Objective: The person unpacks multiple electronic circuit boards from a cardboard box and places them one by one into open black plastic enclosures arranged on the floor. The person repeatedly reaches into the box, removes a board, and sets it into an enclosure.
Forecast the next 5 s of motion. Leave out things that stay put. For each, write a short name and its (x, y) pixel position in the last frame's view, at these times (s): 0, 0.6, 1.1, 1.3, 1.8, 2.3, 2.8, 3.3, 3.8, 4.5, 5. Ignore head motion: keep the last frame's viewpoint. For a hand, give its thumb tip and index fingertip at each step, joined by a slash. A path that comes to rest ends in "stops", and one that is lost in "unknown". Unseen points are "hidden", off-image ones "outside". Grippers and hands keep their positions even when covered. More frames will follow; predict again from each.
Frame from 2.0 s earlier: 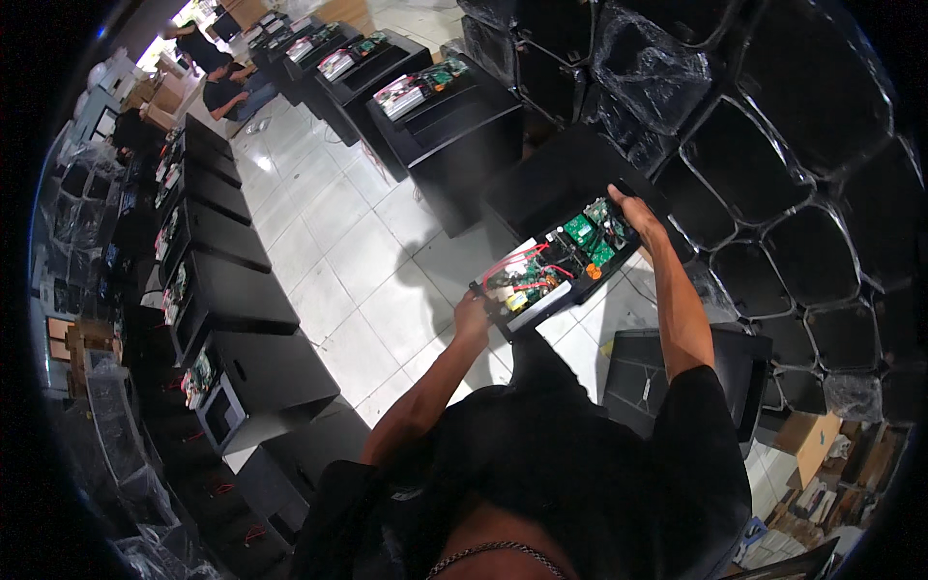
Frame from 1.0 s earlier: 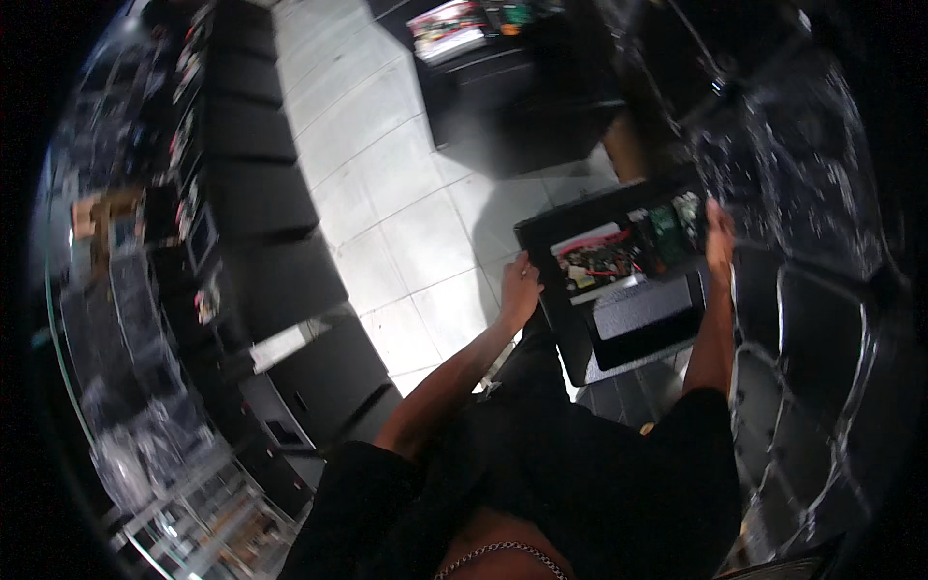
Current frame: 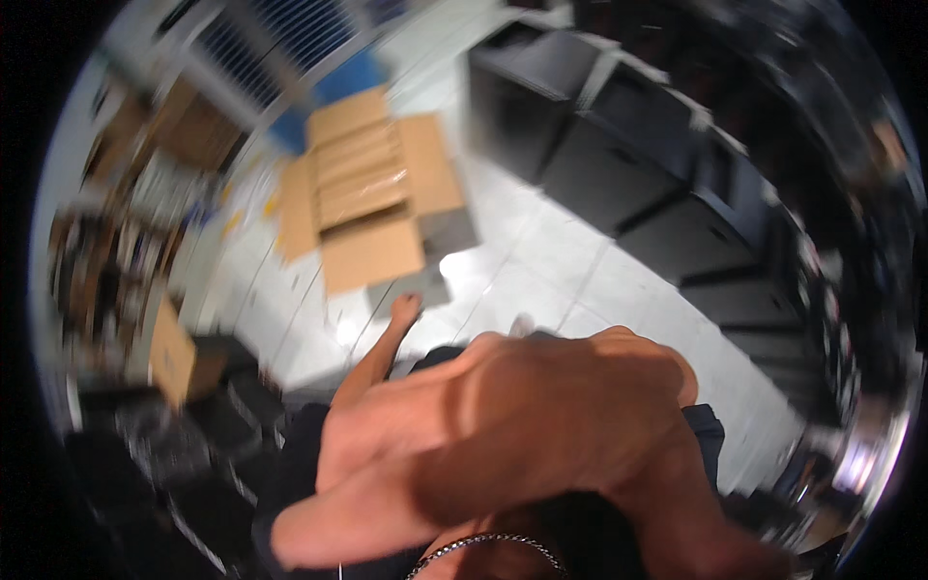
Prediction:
amplifier circuit board on black plate: hidden hidden (385, 229) (385, 229) (375, 224) (379, 227) (366, 213) (337, 163) (377, 200) (277, 273) (288, 308)
left hand: (419, 299)/(417, 303) (367, 241)/(369, 246) (372, 229)/(371, 233) (365, 238)/(361, 243) (349, 236)/(350, 230) (343, 235)/(344, 239) (318, 229)/(320, 225) (283, 154)/(280, 163) (372, 136)/(377, 141) (327, 206)/(327, 212) (313, 231)/(309, 232)
right hand: outside/(401, 531) (403, 221)/(406, 218) (390, 222)/(397, 217) (398, 219)/(406, 219) (404, 216)/(408, 212) (421, 215)/(426, 219) (423, 200)/(423, 198) (418, 149)/(423, 155) (457, 281)/(451, 286) (280, 379)/(286, 385) (324, 395)/(335, 404)

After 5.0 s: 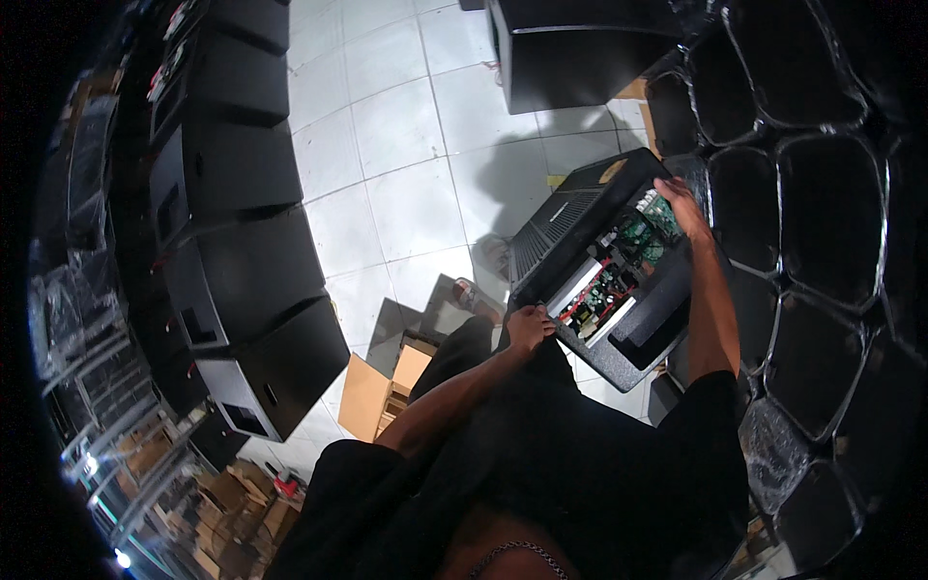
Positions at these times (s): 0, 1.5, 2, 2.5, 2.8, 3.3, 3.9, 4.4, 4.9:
amplifier circuit board on black plate: (615, 268) hidden hidden outside stops
amplifier circuit board on black plate: hidden hidden (438, 427) (434, 421) (433, 419) (427, 435) (341, 442) (228, 277) (185, 211)
left hand: (540, 308)/(544, 312) (445, 416)/(446, 419) (443, 419)/(443, 431) (469, 432)/(467, 435) (470, 430)/(472, 427) (475, 443)/(475, 443) (418, 476)/(418, 468) (270, 339)/(273, 334) (190, 240)/(198, 237)
right hand: (656, 183)/(658, 180) (409, 408)/(406, 409) (420, 408)/(416, 410) (402, 393)/(401, 396) (401, 388)/(401, 382) (391, 403)/(388, 396) (307, 400)/(316, 388) (245, 198)/(256, 199) (244, 148)/(246, 151)

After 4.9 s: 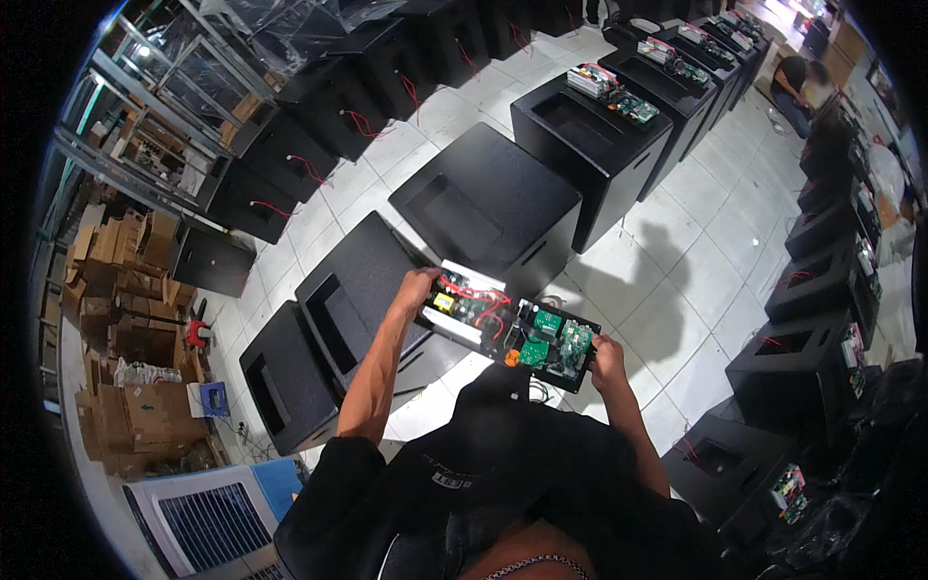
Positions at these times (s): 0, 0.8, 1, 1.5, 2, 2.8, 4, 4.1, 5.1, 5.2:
amplifier circuit board on black plate: (510, 326) (501, 189) (506, 182) (496, 166) stops
left hand: (436, 271)/(444, 275) (464, 159)/(466, 167) (465, 159)/(465, 163) (426, 166)/(425, 170) (425, 414)/(429, 415) (451, 560)/(456, 556) (389, 550)/(394, 552) (389, 551)/(394, 553) stops
right hand: (595, 333)/(589, 330) (554, 251)/(556, 255) (552, 246)/(556, 250) (590, 288)/(596, 283) (603, 369)/(607, 373) (502, 468)/(504, 463) (384, 522)/(385, 518) (385, 521)/(386, 517) (384, 498)/(384, 493) (384, 499)/(382, 494)

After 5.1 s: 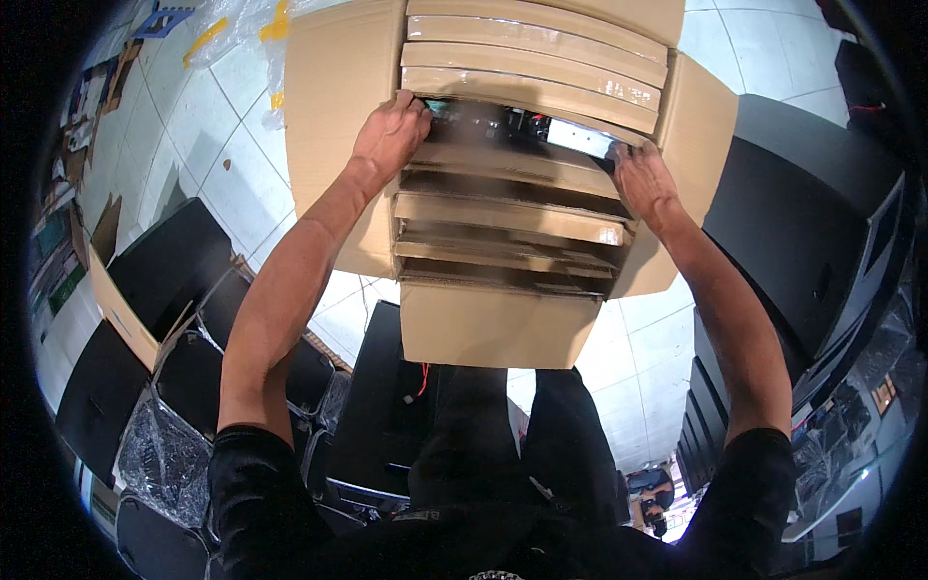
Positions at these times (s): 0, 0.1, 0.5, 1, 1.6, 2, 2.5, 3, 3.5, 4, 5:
amplifier circuit board on black plate: (519, 128) (515, 128) (559, 160) (799, 567) (845, 460) (830, 407) (818, 392) (821, 392) stops
left hand: (416, 127)/(419, 119) (414, 127)/(416, 119) (365, 170)/(373, 155) unknown
right hand: (625, 171)/(628, 163) (625, 173)/(627, 160) (665, 222)/(663, 205) (688, 383)/(679, 365) (785, 410)/(792, 402) (769, 423)/(777, 409) (757, 408)/(762, 392) (759, 403)/(753, 386) (705, 363)/(697, 373) (710, 340)/(706, 339) (684, 275)/(671, 261)

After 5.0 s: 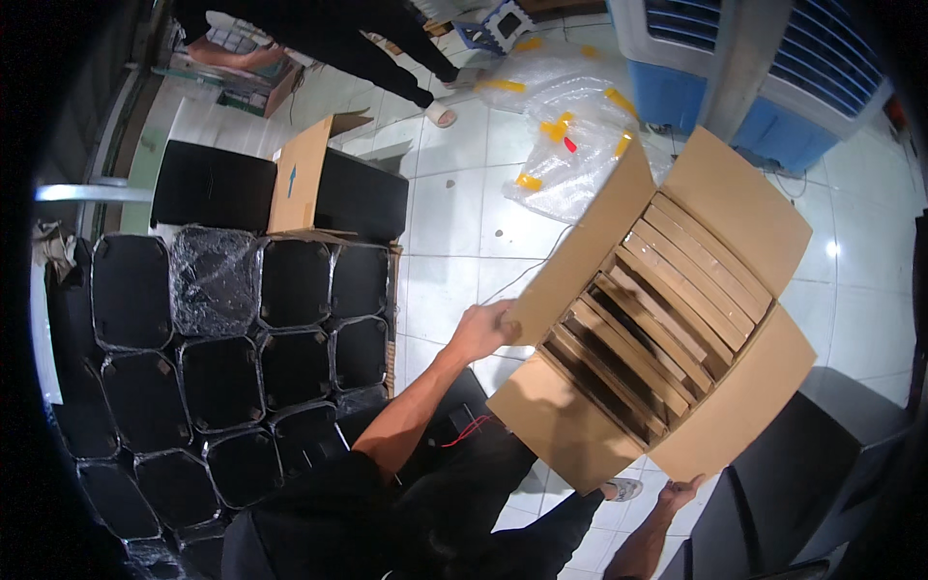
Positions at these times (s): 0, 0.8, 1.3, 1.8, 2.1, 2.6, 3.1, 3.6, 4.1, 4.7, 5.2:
open cardboard box with dividers: (655, 319) (696, 320) (679, 337) (770, 319) (824, 286) (881, 254) (897, 256) (901, 254) (904, 261) hidden hidden
left hand: (516, 317)/(516, 305) (583, 309)/(579, 303) (557, 362)/(579, 327) (698, 304)/(711, 282) (771, 219)/(774, 208) (861, 191)/(860, 184) (882, 191)/(892, 165) (877, 224)/(884, 197) (898, 206)/(897, 194) unknown
right hand: (703, 475)/(698, 463) (652, 486)/(655, 487) (603, 526)/(601, 532) (713, 466)/(702, 478) (771, 404)/(766, 404) (851, 358)/(844, 358) (862, 352)/(857, 373) (882, 313)/(876, 323) (913, 298)/(911, 303) (910, 312)/(912, 317) (905, 324)/(902, 327)

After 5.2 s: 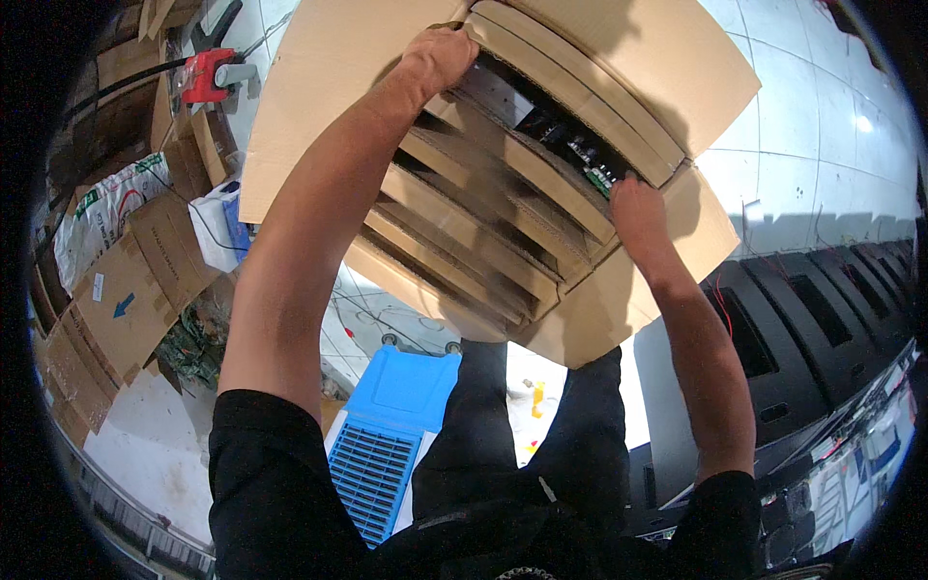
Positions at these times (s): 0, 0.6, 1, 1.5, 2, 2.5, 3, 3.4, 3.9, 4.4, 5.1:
amplifier circuit board on black plate: (541, 126) (565, 129) (577, 136) (687, 197) (719, 515) outside (756, 571) (773, 575) hidden hidden hidden
left hand: (455, 57)/(457, 58) (447, 58)/(448, 56) (452, 59)/(458, 51) (405, 39)/(404, 28) (497, 306)/(506, 289) (728, 447)/(713, 429) (811, 396)/(805, 364) (804, 390)/(798, 366) (686, 326)/(673, 297) (494, 222)/(487, 216) (585, 179)/(581, 181)
right hand: (620, 197)/(623, 199) (625, 205)/(624, 195) (626, 203)/(627, 199) (683, 242)/(688, 237) (754, 407)/(733, 393) (691, 500)/(693, 492) (729, 444)/(734, 435) (724, 435)/(729, 427) (755, 480)/(758, 479) unknown

